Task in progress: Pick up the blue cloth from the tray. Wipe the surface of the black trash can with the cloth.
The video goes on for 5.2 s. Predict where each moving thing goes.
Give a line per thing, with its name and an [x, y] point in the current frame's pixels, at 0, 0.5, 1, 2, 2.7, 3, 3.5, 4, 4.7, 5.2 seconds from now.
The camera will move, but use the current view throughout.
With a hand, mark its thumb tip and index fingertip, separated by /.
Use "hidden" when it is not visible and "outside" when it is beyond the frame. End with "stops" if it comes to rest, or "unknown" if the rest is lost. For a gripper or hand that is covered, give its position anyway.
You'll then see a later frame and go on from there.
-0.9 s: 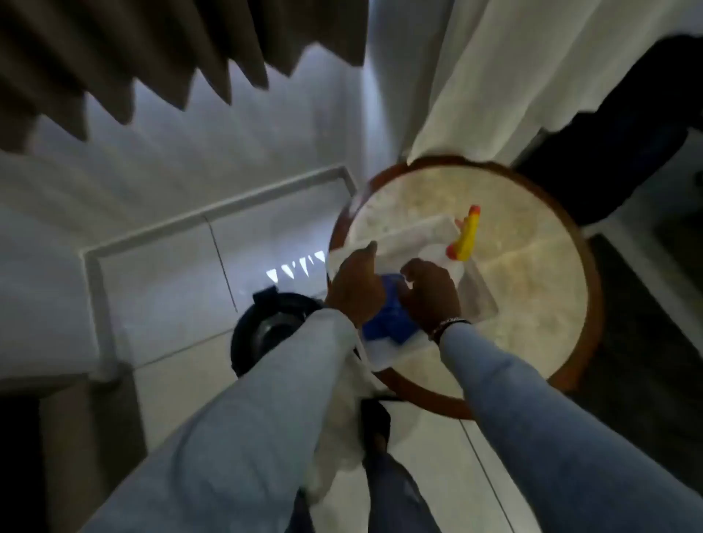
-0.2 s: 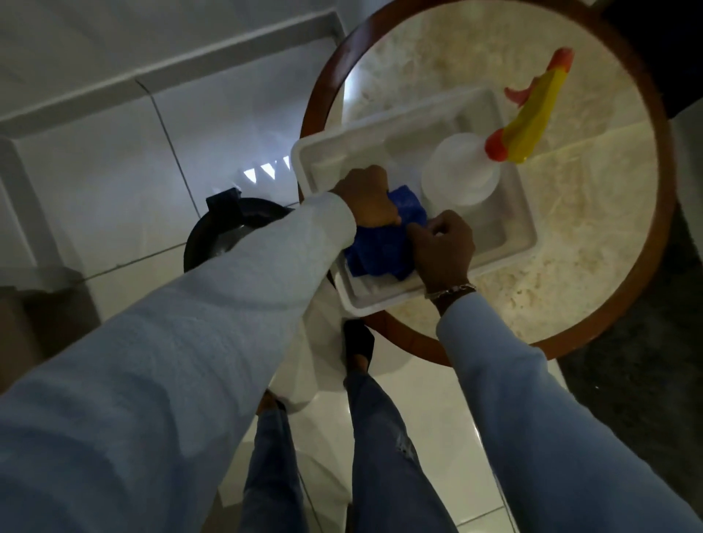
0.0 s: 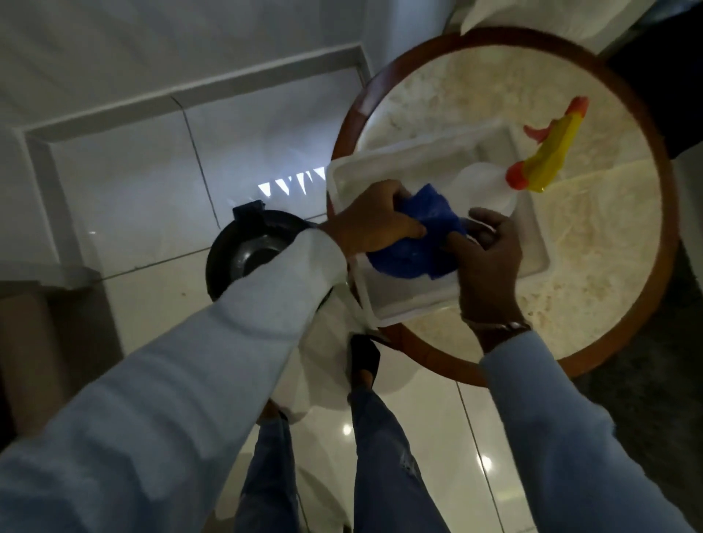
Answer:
blue cloth: [420, 235] [261, 268] [270, 251] [291, 256] [274, 242] [296, 278] [285, 296] [244, 264] [263, 288] [270, 296]
left hand: [421, 231]/[410, 210] [245, 265]/[229, 242] [251, 305]/[224, 246] [236, 270]/[233, 243] [238, 271]/[231, 243] [237, 270]/[229, 243] [234, 269]/[228, 243] [230, 269]/[227, 243] [233, 271]/[227, 244] [235, 275]/[236, 244]
right hand: [449, 237]/[467, 217] [256, 266]/[261, 257] [269, 269]/[277, 245] [285, 262]/[302, 239] [269, 248]/[286, 224] [286, 286]/[312, 262] [269, 310]/[276, 288] [239, 269]/[241, 249] [251, 301]/[254, 277] [261, 318]/[254, 298]

